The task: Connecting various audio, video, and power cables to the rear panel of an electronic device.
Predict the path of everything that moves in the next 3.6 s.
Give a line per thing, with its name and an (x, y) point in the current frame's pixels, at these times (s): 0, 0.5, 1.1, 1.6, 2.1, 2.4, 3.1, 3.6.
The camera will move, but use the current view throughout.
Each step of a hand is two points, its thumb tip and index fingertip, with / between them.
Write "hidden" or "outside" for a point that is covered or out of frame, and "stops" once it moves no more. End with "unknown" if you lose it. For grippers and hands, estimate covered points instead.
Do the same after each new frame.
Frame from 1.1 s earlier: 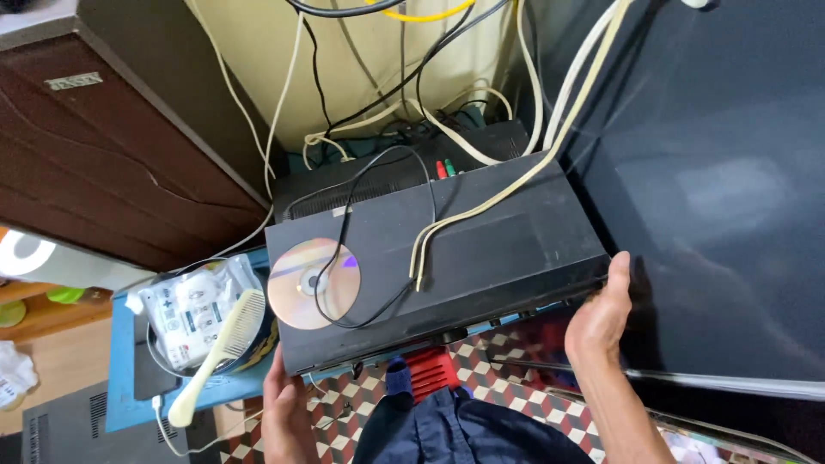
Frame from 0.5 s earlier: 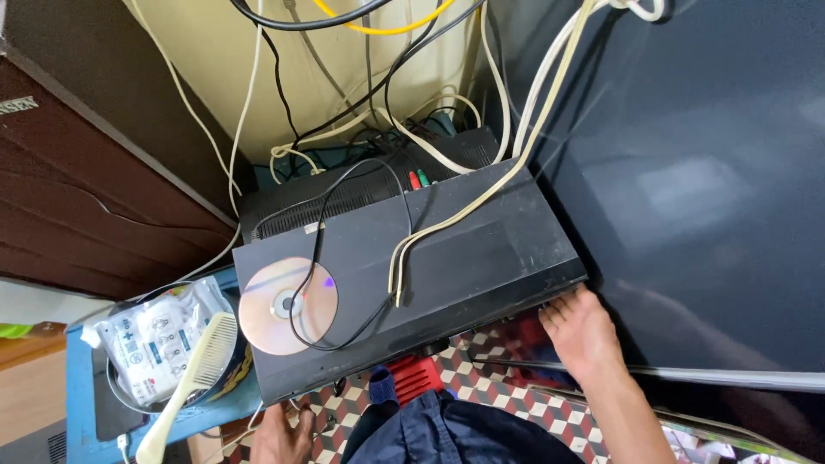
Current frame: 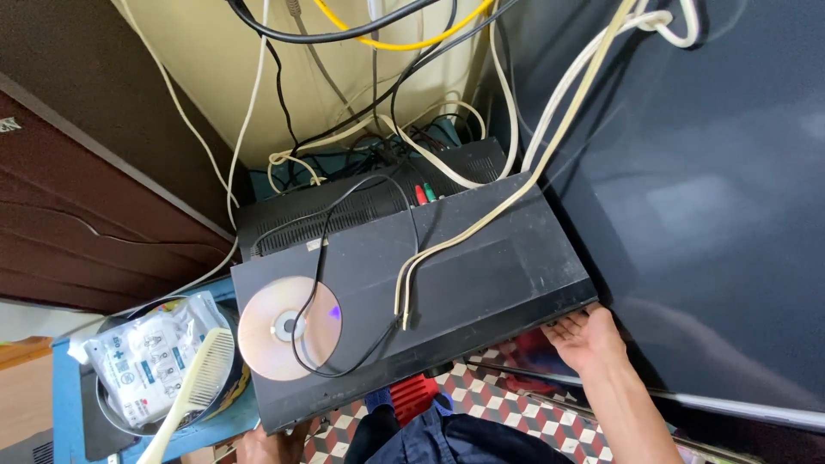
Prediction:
black DVD player: (412, 296) (412, 297) (426, 285) (422, 291) (419, 295) (435, 278) (439, 296) (439, 286)
left hand: (312, 416)/(292, 415) (313, 412)/(291, 412) (310, 417)/(290, 423) (291, 428)/(279, 401) (271, 457)/outside (308, 419)/(270, 374) (306, 412)/(279, 366) (306, 426)/(276, 377)
right hand: (580, 302)/(560, 299) (586, 299)/(563, 302) (573, 293)/(570, 287) (616, 294)/(591, 284) (603, 287)/(602, 286) (598, 289)/(597, 290) (612, 291)/(593, 298) (462, 310)/(443, 280)

